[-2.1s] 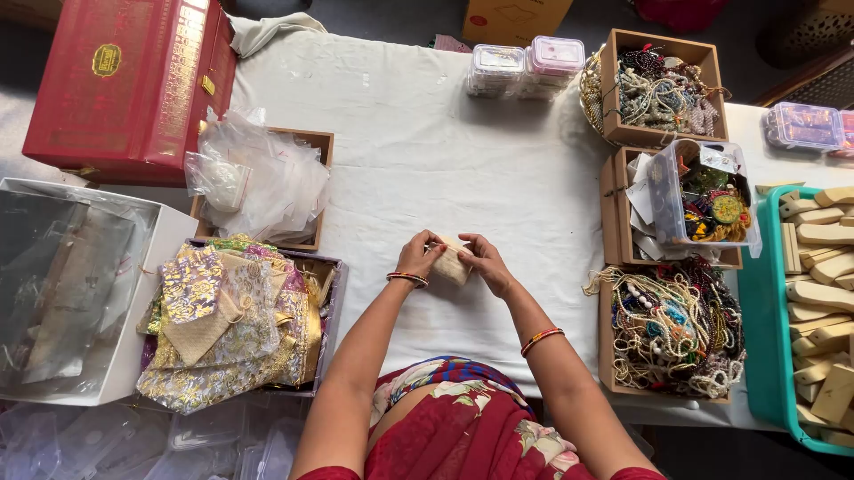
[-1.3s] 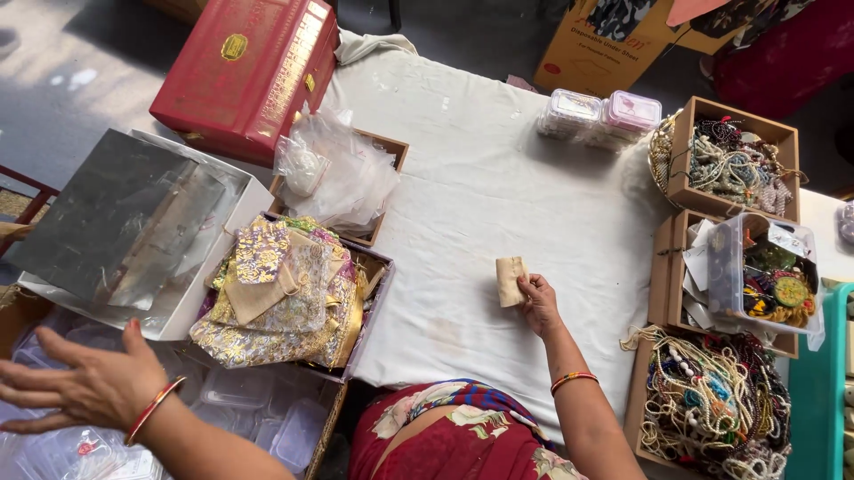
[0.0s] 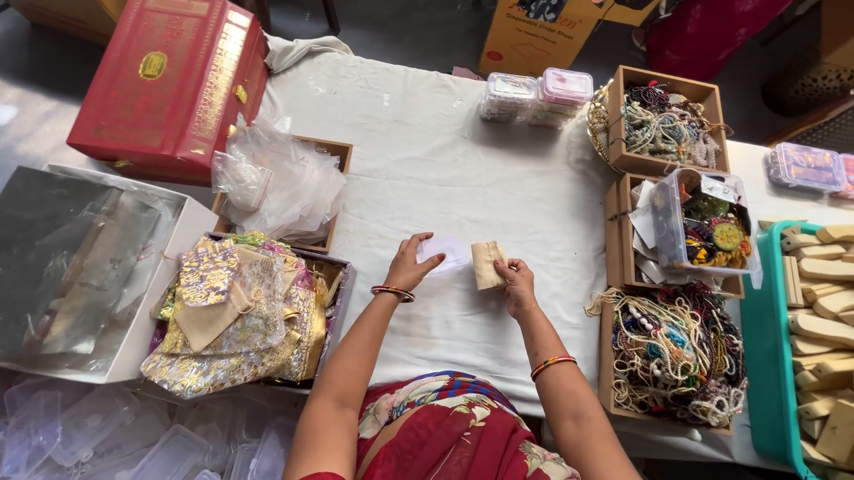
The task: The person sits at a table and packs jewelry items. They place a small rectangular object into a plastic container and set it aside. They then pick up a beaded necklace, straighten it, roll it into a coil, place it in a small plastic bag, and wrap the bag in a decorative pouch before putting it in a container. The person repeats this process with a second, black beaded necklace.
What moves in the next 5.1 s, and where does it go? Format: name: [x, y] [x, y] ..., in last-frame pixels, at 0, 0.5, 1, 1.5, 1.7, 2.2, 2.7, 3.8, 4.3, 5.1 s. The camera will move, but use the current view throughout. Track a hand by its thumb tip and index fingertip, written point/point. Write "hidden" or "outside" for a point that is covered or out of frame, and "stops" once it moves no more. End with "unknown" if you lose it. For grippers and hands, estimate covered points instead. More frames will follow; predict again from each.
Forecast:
beige fabric pouch: [487, 264] [512, 243] [508, 251] [479, 262] [463, 269] [455, 262] [447, 267] [462, 268] [459, 271] hidden
small clear plastic lidded container: [444, 253] [450, 239] [457, 246] [474, 246] [467, 248] [457, 253] [460, 255] [464, 258] [461, 268] [464, 271]
left hand: [444, 257]/[429, 233] [447, 271]/[428, 231] [441, 225]/[475, 212] [456, 258]/[467, 230] [450, 257]/[459, 232] [453, 246]/[437, 237] [438, 256]/[439, 250] [449, 276]/[448, 268] [457, 292]/[455, 286] [447, 287]/[461, 273]
right hand: [497, 258]/[503, 260] [526, 241]/[530, 245] [520, 247]/[526, 249] [487, 272]/[490, 260] [476, 278]/[470, 272] [463, 259]/[460, 249] [456, 276]/[458, 272] [467, 284]/[469, 280] [467, 295]/[466, 285] [462, 300]/[468, 277]

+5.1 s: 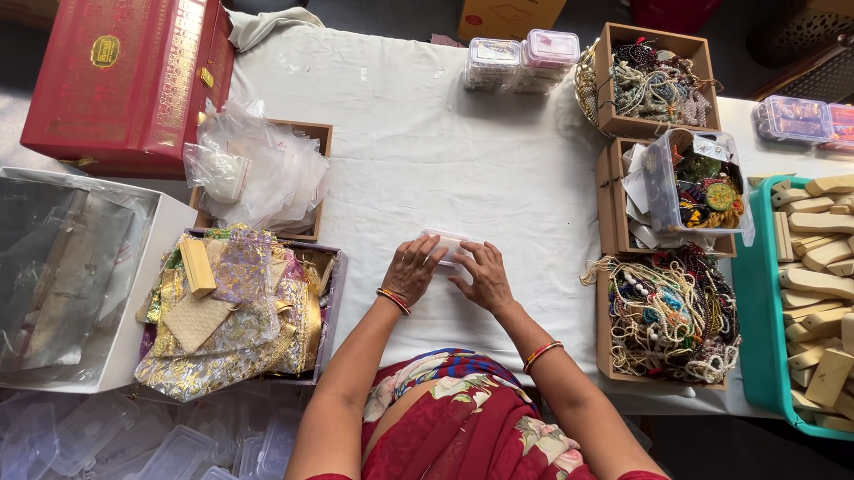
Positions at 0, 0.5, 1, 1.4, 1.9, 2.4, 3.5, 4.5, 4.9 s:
small clear plastic lidded container: [450, 249] [445, 248] [446, 249] [445, 249] [482, 201] [496, 53] [510, 43] stops
left hand: [434, 267]/[446, 251] [417, 262]/[437, 236] [430, 273]/[437, 239] [428, 274]/[438, 230] [449, 272]/[425, 217] [442, 252]/[425, 225] [438, 254]/[424, 226] [409, 269]/[400, 236] [385, 266]/[392, 241]
right hand: [450, 279]/[454, 255] [460, 270]/[453, 252] [451, 279]/[457, 257] [453, 272]/[463, 255] [490, 220]/[495, 195] [505, 76]/[507, 41] [471, 165]/[472, 141] [737, 173]/[744, 163] [709, 150]/[717, 139]

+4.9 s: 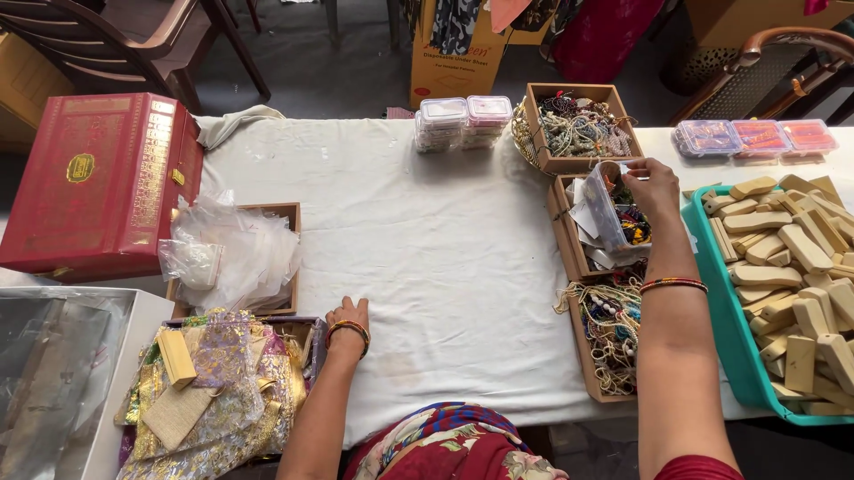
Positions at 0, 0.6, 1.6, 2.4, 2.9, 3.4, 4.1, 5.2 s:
grey-blue multi-strand beaded necklace: hidden hidden [563, 112] [408, 271] [373, 302] [394, 287] [427, 264] [436, 275]
cream bead string: hidden hidden hidden [448, 233] [466, 255] hidden hidden hidden
left hand: [356, 329]/[360, 304] [357, 322]/[359, 287] [357, 326]/[361, 289] [406, 302]/[405, 281] [340, 278]/[350, 289] [411, 286]/[421, 278] [362, 276]/[361, 271] [332, 269]/[332, 264]
right hand: [624, 180]/[629, 170] [615, 122]/[610, 114] [590, 69]/[593, 68] [436, 283]/[421, 273] [482, 238]/[485, 234] [529, 149]/[537, 117] [503, 242]/[503, 248] [532, 268]/[529, 263]

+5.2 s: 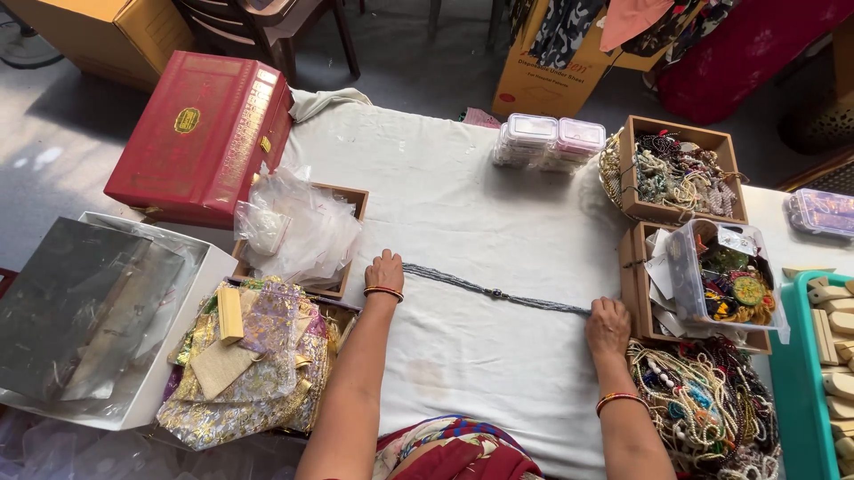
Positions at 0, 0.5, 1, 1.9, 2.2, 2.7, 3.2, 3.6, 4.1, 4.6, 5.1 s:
left hand: [394, 265]/[394, 259] [377, 249]/[377, 248] [439, 274]/[412, 249] [431, 282]/[406, 253] [429, 282]/[401, 253] [439, 294]/[414, 258] [413, 285]/[408, 279] [448, 289]/[444, 285] [395, 287]/[392, 282] [383, 249]/[379, 263] [373, 256]/[370, 256]
right hand: [599, 311]/[596, 306] [605, 303]/[598, 302] [461, 300]/[473, 271] [473, 298]/[478, 271] [515, 301]/[532, 274] [486, 305]/[504, 274] [583, 314]/[575, 301] [493, 311]/[504, 275] [536, 309]/[539, 304] [565, 321]/[570, 319] [614, 305]/[613, 300]

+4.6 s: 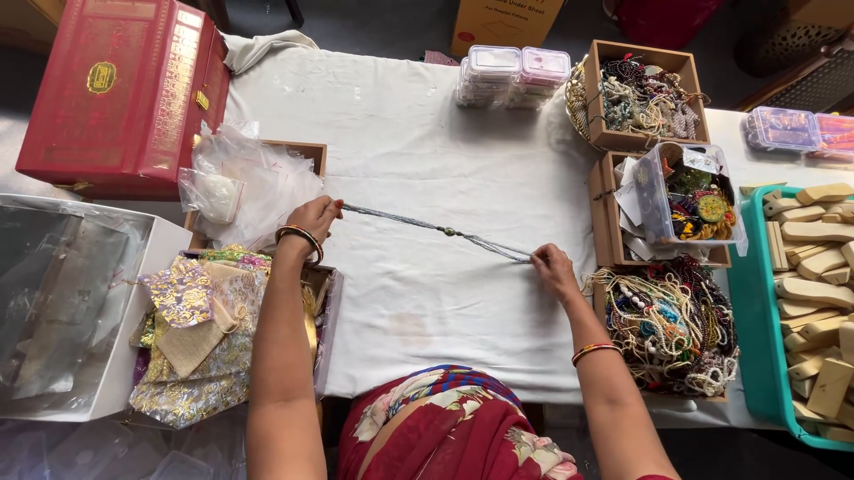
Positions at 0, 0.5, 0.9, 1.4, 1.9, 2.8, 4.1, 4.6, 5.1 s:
grey-blue multi-strand beaded necklace: [448, 232] [448, 229] [464, 221] [464, 236] [454, 239] [510, 256] [443, 255] [462, 248] [456, 254]
left hand: [340, 201]/[338, 217] [331, 210]/[328, 210] [348, 215]/[333, 216] [373, 237]/[377, 218] [369, 249]/[369, 243] [415, 250]/[413, 245] [445, 223]/[444, 213] [449, 224]/[465, 240] [463, 252]/[450, 265]
right hand: [531, 258]/[535, 255] [577, 236]/[575, 231] [588, 222]/[592, 223] [514, 240]/[507, 223] [469, 238]/[457, 232] [432, 260]/[438, 260] [434, 273]/[443, 284] [470, 230]/[459, 238] [459, 258]/[465, 243]

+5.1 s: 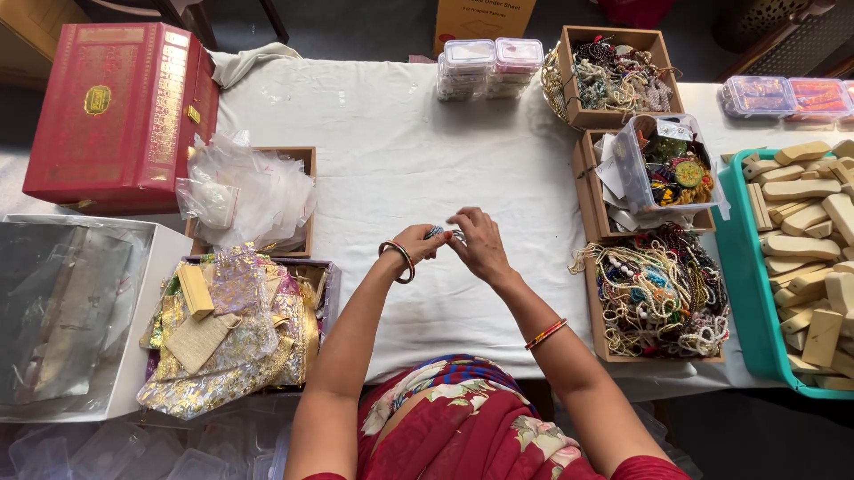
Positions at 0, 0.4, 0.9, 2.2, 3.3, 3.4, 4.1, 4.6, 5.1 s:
grey-blue multi-strand beaded necklace: [443, 235] [419, 239] [418, 233] [436, 206] [438, 245] [439, 249] [437, 233] stops
blue and red checked cloth: [448, 369] [436, 378] [539, 329] hidden hidden hidden hidden hidden hidden
left hand: [451, 233]/[439, 247] [433, 225]/[428, 237] [430, 224]/[425, 235] [429, 189]/[438, 194] [429, 245]/[428, 239] [429, 248]/[428, 246] [428, 233]/[424, 222] [426, 235]/[426, 218] [431, 228]/[434, 227]
right hand: [445, 237]/[450, 221] [453, 391]/[442, 373] [564, 333]/[561, 320] [443, 204]/[430, 209] [441, 235]/[437, 231] [442, 238]/[440, 232] [439, 221]/[432, 213] [443, 227]/[445, 221] [439, 231]/[440, 219]

